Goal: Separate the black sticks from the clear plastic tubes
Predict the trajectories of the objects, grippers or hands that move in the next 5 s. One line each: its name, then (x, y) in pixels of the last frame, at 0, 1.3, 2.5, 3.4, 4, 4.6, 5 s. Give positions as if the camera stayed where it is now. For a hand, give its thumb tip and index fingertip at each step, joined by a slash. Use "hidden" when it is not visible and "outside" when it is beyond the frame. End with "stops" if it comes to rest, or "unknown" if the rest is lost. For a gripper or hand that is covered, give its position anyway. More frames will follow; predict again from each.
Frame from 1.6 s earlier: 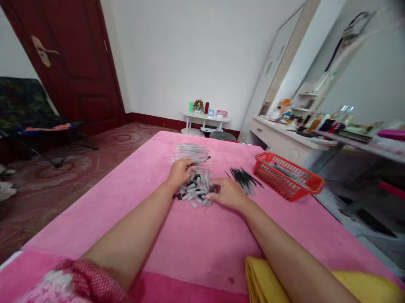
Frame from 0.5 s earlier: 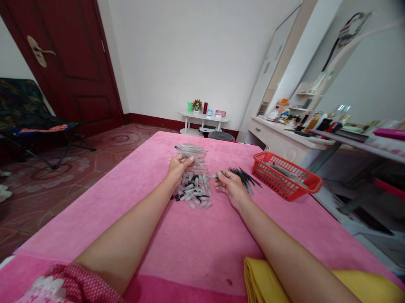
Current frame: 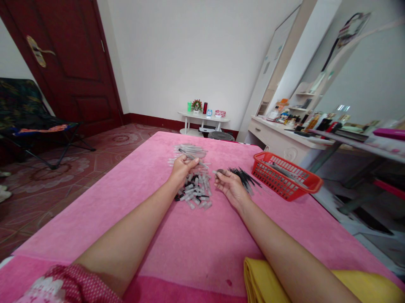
clear pen barrel: (190, 159) (197, 162) (209, 165) hidden hidden hidden hidden
left hand: (201, 160)/(195, 159) (205, 163)/(199, 163) (221, 171)/(214, 168) (188, 159)/(191, 168) (204, 155)/(209, 164) (191, 172)/(195, 169) (186, 169)/(189, 168)
right hand: (217, 175)/(218, 173) (212, 177)/(213, 175) (218, 174)/(218, 178) (235, 165)/(231, 164) (217, 181)/(213, 181) (219, 181)/(215, 181) (231, 178)/(229, 175)

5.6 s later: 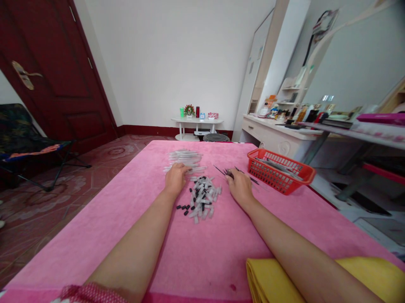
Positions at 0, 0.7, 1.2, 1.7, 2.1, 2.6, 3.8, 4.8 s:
clear pen barrel: (189, 174) (192, 172) (194, 171) (202, 174) (185, 160) (180, 158) (199, 171) (201, 173)
black ink refill stick: (223, 173) (221, 175) (213, 173) (206, 174) hidden hidden hidden hidden
small black pen end plug: hidden hidden hidden hidden hidden (180, 206) (221, 170) (217, 173)
left hand: (185, 173)/(192, 170) (187, 174)/(196, 170) (187, 174)/(196, 170) (194, 176)/(203, 171) (184, 166)/(186, 160) (182, 165)/(183, 159) (192, 173)/(200, 170) (193, 175)/(201, 172)
right hand: (228, 177)/(227, 176) (226, 176)/(224, 176) (226, 175)/(225, 175) (221, 174)/(220, 174) (226, 174)/(224, 174) (181, 211)/(179, 204) (221, 167)/(221, 170) (218, 176)/(217, 173)

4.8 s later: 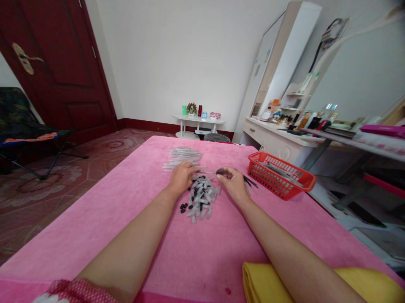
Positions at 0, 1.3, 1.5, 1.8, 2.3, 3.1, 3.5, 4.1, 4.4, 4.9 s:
clear pen barrel: (201, 173) (203, 173) (203, 173) (203, 174) (203, 173) (204, 173) (202, 171) (202, 171) (203, 173) (190, 161)
small black pen end plug: (217, 173) (218, 175) (217, 175) (217, 175) (217, 175) (217, 174) (215, 171) (216, 171) (217, 172) (176, 155)
clear pen cap: hidden hidden hidden hidden hidden hidden (220, 183) (221, 181) (227, 170) (219, 175)
left hand: (192, 174)/(200, 171) (194, 175)/(204, 171) (193, 176)/(203, 171) (193, 176)/(203, 172) (194, 176)/(204, 172) (194, 176)/(204, 172) (191, 175)/(201, 171) (191, 175)/(201, 171) (191, 176)/(202, 172) (201, 164)/(198, 163)
right hand: (218, 176)/(217, 173) (220, 172)/(221, 182) (219, 174)/(219, 178) (218, 174)/(219, 180) (218, 174)/(219, 181) (219, 173)/(220, 182) (218, 182)/(219, 184) (222, 184)/(218, 180) (225, 169)/(226, 168) (218, 176)/(221, 173)

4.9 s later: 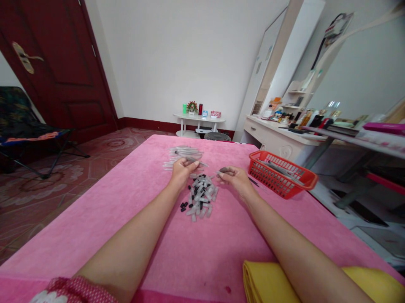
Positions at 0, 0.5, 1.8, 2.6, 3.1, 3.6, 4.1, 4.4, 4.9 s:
clear pen barrel: (190, 160) (196, 164) (203, 164) (206, 168) (271, 159) hidden hidden hidden hidden
small black pen end plug: (177, 154) (180, 158) (189, 154) (192, 161) hidden hidden hidden hidden hidden
left hand: (201, 163)/(198, 162) (205, 166)/(200, 164) (214, 170)/(211, 168) (216, 171)/(213, 172) (182, 165)/(185, 162) (182, 172)/(184, 169) (184, 172)/(186, 171) (186, 170)/(190, 168) (190, 171)/(195, 168)
right hand: (219, 174)/(221, 172) (217, 173)/(219, 172) (218, 175)/(221, 175) (216, 178)/(219, 179) (274, 157)/(274, 153) (250, 163)/(246, 161) (231, 181)/(234, 179) stops

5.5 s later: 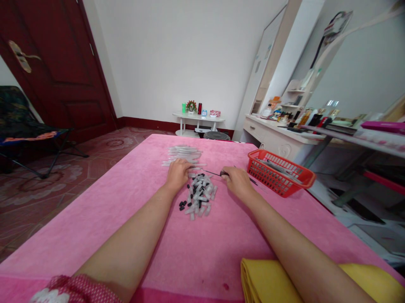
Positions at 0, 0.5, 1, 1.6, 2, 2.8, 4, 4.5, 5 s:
clear pen barrel: (190, 168) (192, 170) (193, 166) (177, 159) (182, 160) (199, 171) (203, 174) stops
black ink refill stick: (215, 173) (212, 173) (204, 165) hidden hidden hidden hidden hidden hidden
small black pen end plug: hidden hidden hidden (182, 204) (186, 199) (213, 174) stops
left hand: (190, 170)/(195, 168) (191, 171)/(198, 169) (192, 168)/(197, 165) (180, 159)/(181, 154) (185, 162)/(186, 157) (198, 173)/(205, 170) (203, 175)/(209, 174) stops
right hand: (225, 176)/(221, 176) (223, 174)/(221, 175) (211, 176)/(209, 172) (183, 202)/(183, 202) (185, 203)/(188, 202) (215, 176)/(213, 174) (217, 173)/(214, 174) (214, 174)/(215, 178) (214, 174)/(216, 181)

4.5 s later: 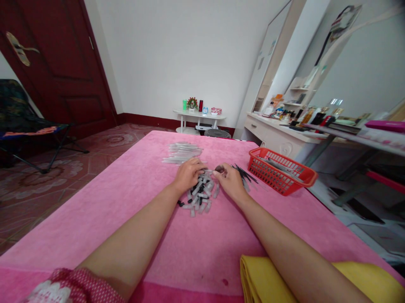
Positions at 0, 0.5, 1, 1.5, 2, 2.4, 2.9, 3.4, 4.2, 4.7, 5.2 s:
clear pen barrel: (202, 171) (203, 171) (203, 172) (187, 158) (179, 156) (183, 160) (191, 159) (191, 159) (194, 160) (199, 161) (202, 161)
small black pen end plug: (214, 172) (214, 172) (214, 173) (184, 146) (172, 150) (178, 151) (179, 153) (178, 153) (180, 153) (186, 155) (188, 153)
clear pen cap: hidden hidden hidden (204, 193) (209, 185) (213, 172) (214, 170) (217, 170) (213, 169) (216, 170) (217, 169)
left hand: (203, 172)/(209, 170) (203, 172)/(209, 171) (204, 172)/(210, 172) (189, 156)/(187, 152) (186, 152)/(181, 153) (193, 154)/(184, 149) (195, 153)/(187, 154) (194, 154)/(186, 154) (196, 155)/(188, 155) (201, 157)/(196, 158) (205, 158)/(197, 157)
right hand: (215, 171)/(216, 176) (215, 171)/(216, 179) (215, 170)/(218, 182) (203, 193)/(207, 189) (208, 187)/(207, 184) (214, 170)/(216, 168) (218, 169)/(220, 168) (219, 166)/(221, 168) (212, 173)/(213, 171) (217, 172)/(217, 171) (220, 172)/(220, 172)

